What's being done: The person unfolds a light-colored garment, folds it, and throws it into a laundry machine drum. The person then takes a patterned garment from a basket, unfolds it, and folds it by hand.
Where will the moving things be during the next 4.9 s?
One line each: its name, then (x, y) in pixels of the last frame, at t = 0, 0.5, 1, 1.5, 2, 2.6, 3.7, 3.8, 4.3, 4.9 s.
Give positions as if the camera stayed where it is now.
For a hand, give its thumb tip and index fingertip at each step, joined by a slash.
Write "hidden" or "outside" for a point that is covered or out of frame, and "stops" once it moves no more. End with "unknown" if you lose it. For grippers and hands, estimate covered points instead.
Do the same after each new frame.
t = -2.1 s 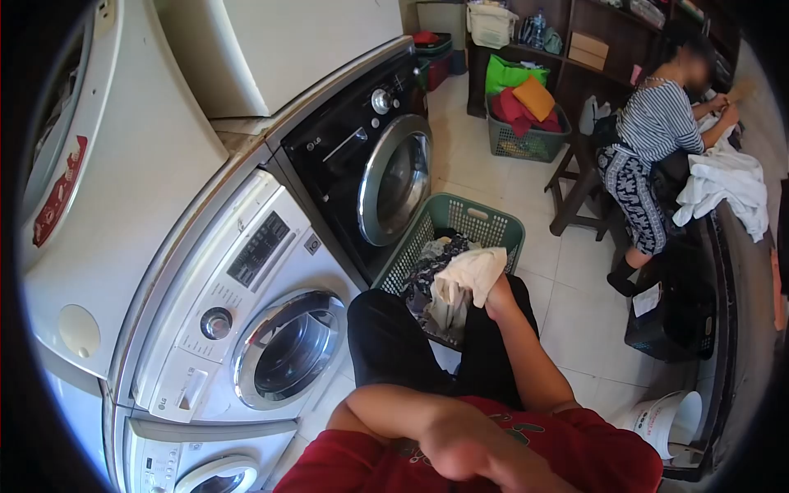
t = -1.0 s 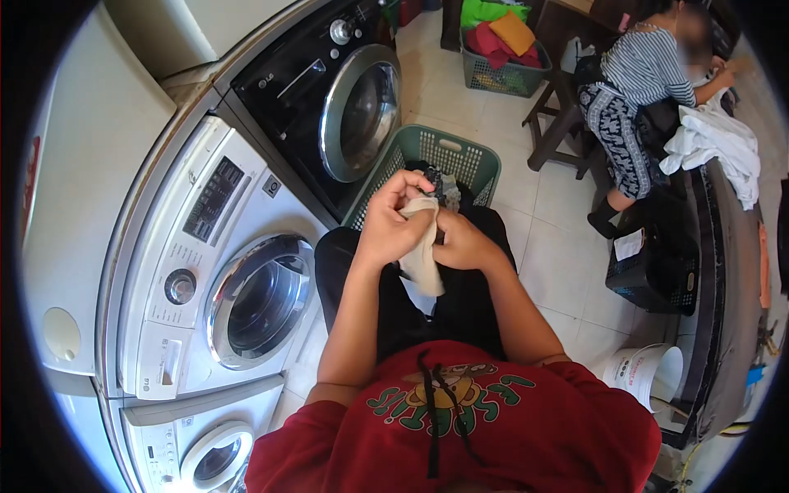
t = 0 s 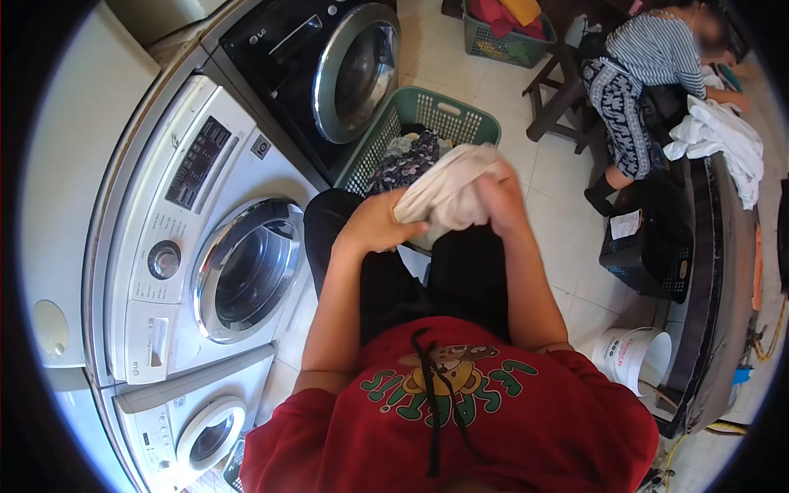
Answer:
cream garment: (451, 187) (410, 186) (429, 191) (424, 203) (424, 206) (446, 185) (451, 175) (451, 175) (448, 191) (477, 186)
left hand: (415, 218)/(412, 213) (409, 186)/(411, 152) (451, 203)/(444, 148) (427, 411)/(468, 306) (429, 428)/(457, 356) (441, 205)/(429, 156) (406, 186)/(403, 182) (408, 170)/(407, 168) (439, 171)/(440, 173) (472, 198)/(470, 188)
right hand: (471, 178)/(463, 160) (426, 213)/(439, 140) (445, 185)/(437, 160) (441, 198)/(432, 173) (437, 202)/(426, 176) (464, 183)/(455, 141) (497, 139)/(498, 123) (495, 146)/(496, 128) (462, 187)/(458, 167) (488, 180)/(483, 166)

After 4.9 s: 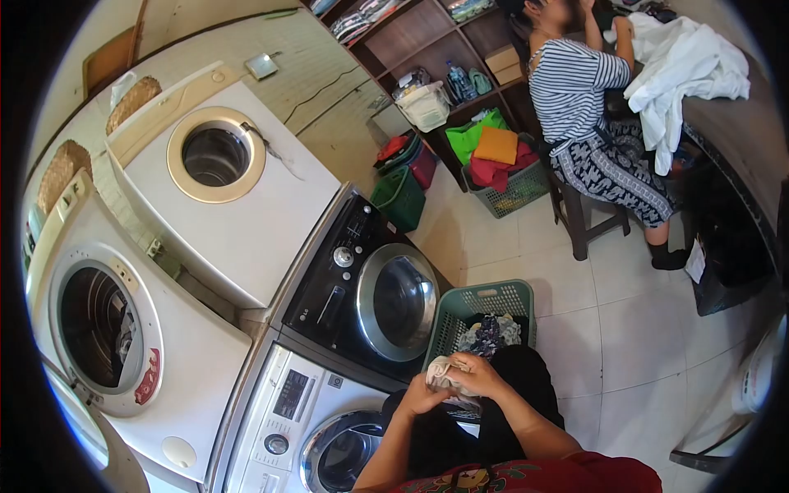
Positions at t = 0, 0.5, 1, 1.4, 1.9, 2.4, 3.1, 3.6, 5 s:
cream garment: (449, 380) (453, 374) (428, 393) (357, 360) (429, 393) (429, 386) (404, 409) (425, 391) (387, 407)
left hand: (447, 390)/(451, 381) (432, 380)/(435, 371) (394, 383)/(406, 370) (319, 375)/(328, 354) (399, 408)/(398, 395) (391, 396)/(399, 388) (395, 402)/(393, 384) (420, 400)/(419, 385) (367, 387)/(369, 376)
right hand: (451, 374)/(447, 365) (469, 363)/(464, 350) (455, 369)/(456, 366) (386, 322)/(387, 304) (467, 362)/(461, 352) (473, 352)/(466, 344) (412, 404)/(408, 391) (413, 374)/(410, 360) (380, 375)/(370, 358)

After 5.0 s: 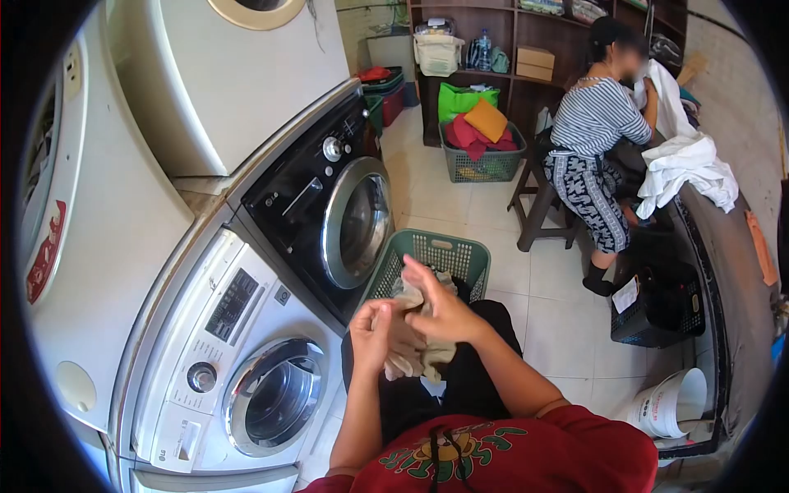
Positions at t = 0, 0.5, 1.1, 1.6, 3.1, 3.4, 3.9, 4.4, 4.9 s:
cream garment: (414, 339) (428, 334) (421, 337) (430, 321) (438, 273) (434, 279) (422, 306) (428, 322) (422, 330)
left hand: (386, 310)/(388, 295) (412, 350)/(411, 337) (419, 335)/(421, 320) (410, 319)/(408, 303) (320, 288)/(324, 287) (327, 273)/(335, 269) (320, 291)/(326, 292) (357, 319)/(361, 313) (431, 319)/(429, 318)
right hand: (414, 296)/(408, 271) (440, 315)/(426, 298) (430, 331)/(419, 303) (469, 302)/(470, 266) (556, 197)/(550, 187) (574, 212)/(569, 188) (539, 244)/(534, 228) (507, 307)/(500, 292) (441, 345)/(429, 316)

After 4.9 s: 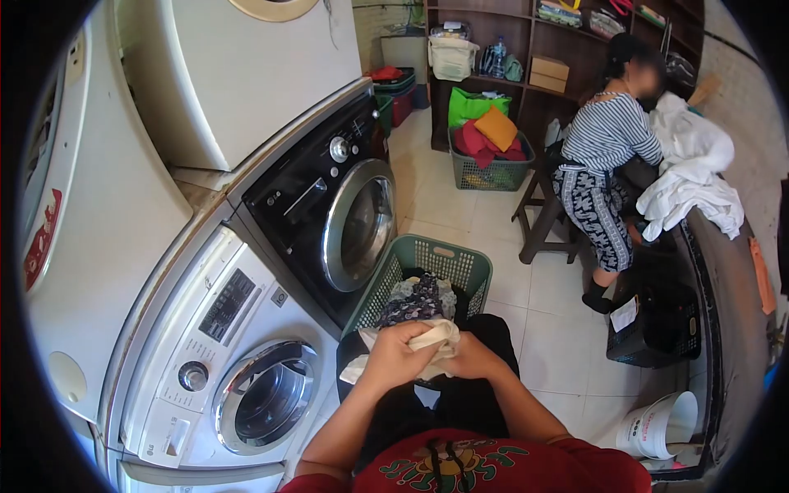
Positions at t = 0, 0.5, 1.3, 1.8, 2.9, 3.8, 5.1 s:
cream garment: (422, 346) (437, 327) (422, 328) (420, 325) (456, 304) (412, 310) (435, 315)
left hand: (433, 338)/(429, 336) (371, 341)/(379, 324) (307, 314)/(324, 312) (278, 316)/(295, 319) (444, 382)/(438, 349) (357, 294)/(366, 273) (350, 307)/(341, 297)
right hand: (439, 361)/(429, 330) (490, 319)/(492, 296) (526, 298)/(527, 277) (548, 296)/(553, 278) (480, 329)/(479, 286) (475, 299)/(479, 281) (542, 260)/(532, 245)

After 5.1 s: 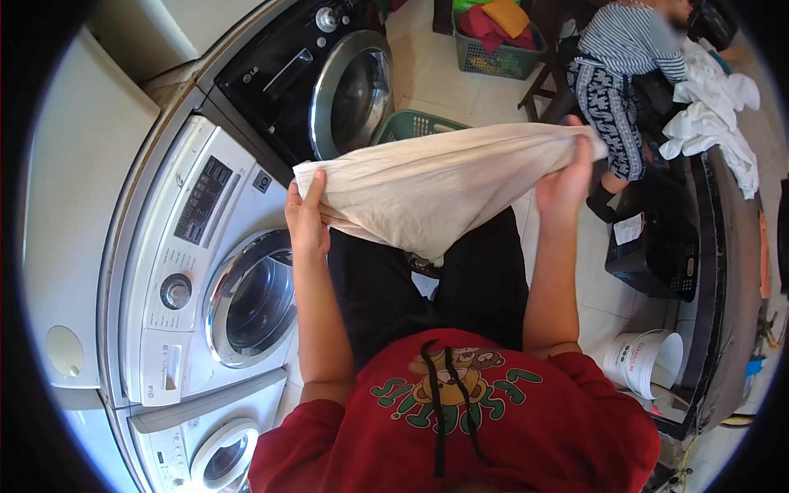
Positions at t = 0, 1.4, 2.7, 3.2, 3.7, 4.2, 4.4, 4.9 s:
cream garment: (438, 185) (492, 245) (166, 317) (250, 292) (311, 320) (142, 326) hidden hidden
left hand: (335, 179)/(326, 169) (445, 248)/(437, 218) (161, 357)/(172, 276) (222, 273)/(272, 241) (319, 355)/(281, 273) (137, 309)/(73, 287) unknown
right hand: (568, 135)/(556, 117) (526, 241)/(525, 200) (255, 415)/(207, 350) unknown

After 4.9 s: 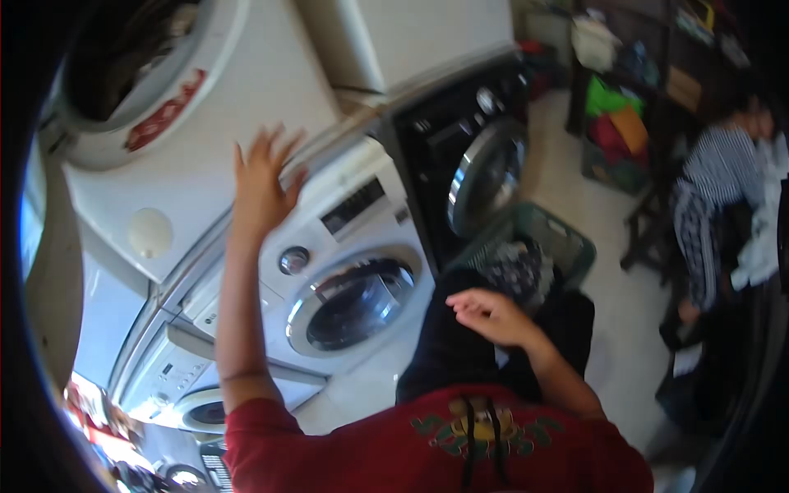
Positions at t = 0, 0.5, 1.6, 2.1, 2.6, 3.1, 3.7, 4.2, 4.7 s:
beige and grey patterned garment: (510, 254) (510, 254) (510, 254) (550, 245) (551, 200) (542, 256) (529, 273) (532, 276) (539, 229)
left hand: (302, 180)/(302, 142) (442, 345)/(433, 316) (462, 305)/(461, 288) (461, 304)/(460, 288) (461, 309)/(457, 294) (497, 318)/(493, 304) (504, 215)/(519, 217) (532, 242)/(555, 221) (463, 201)/(482, 188)
right hand: (464, 319)/(454, 303) (583, 341)/(581, 330) (521, 326)/(522, 328) (528, 302)/(527, 304) (536, 242)/(538, 243) (559, 242)/(556, 239) (552, 282)/(545, 291) (533, 284)/(538, 262) (605, 207)/(608, 190)

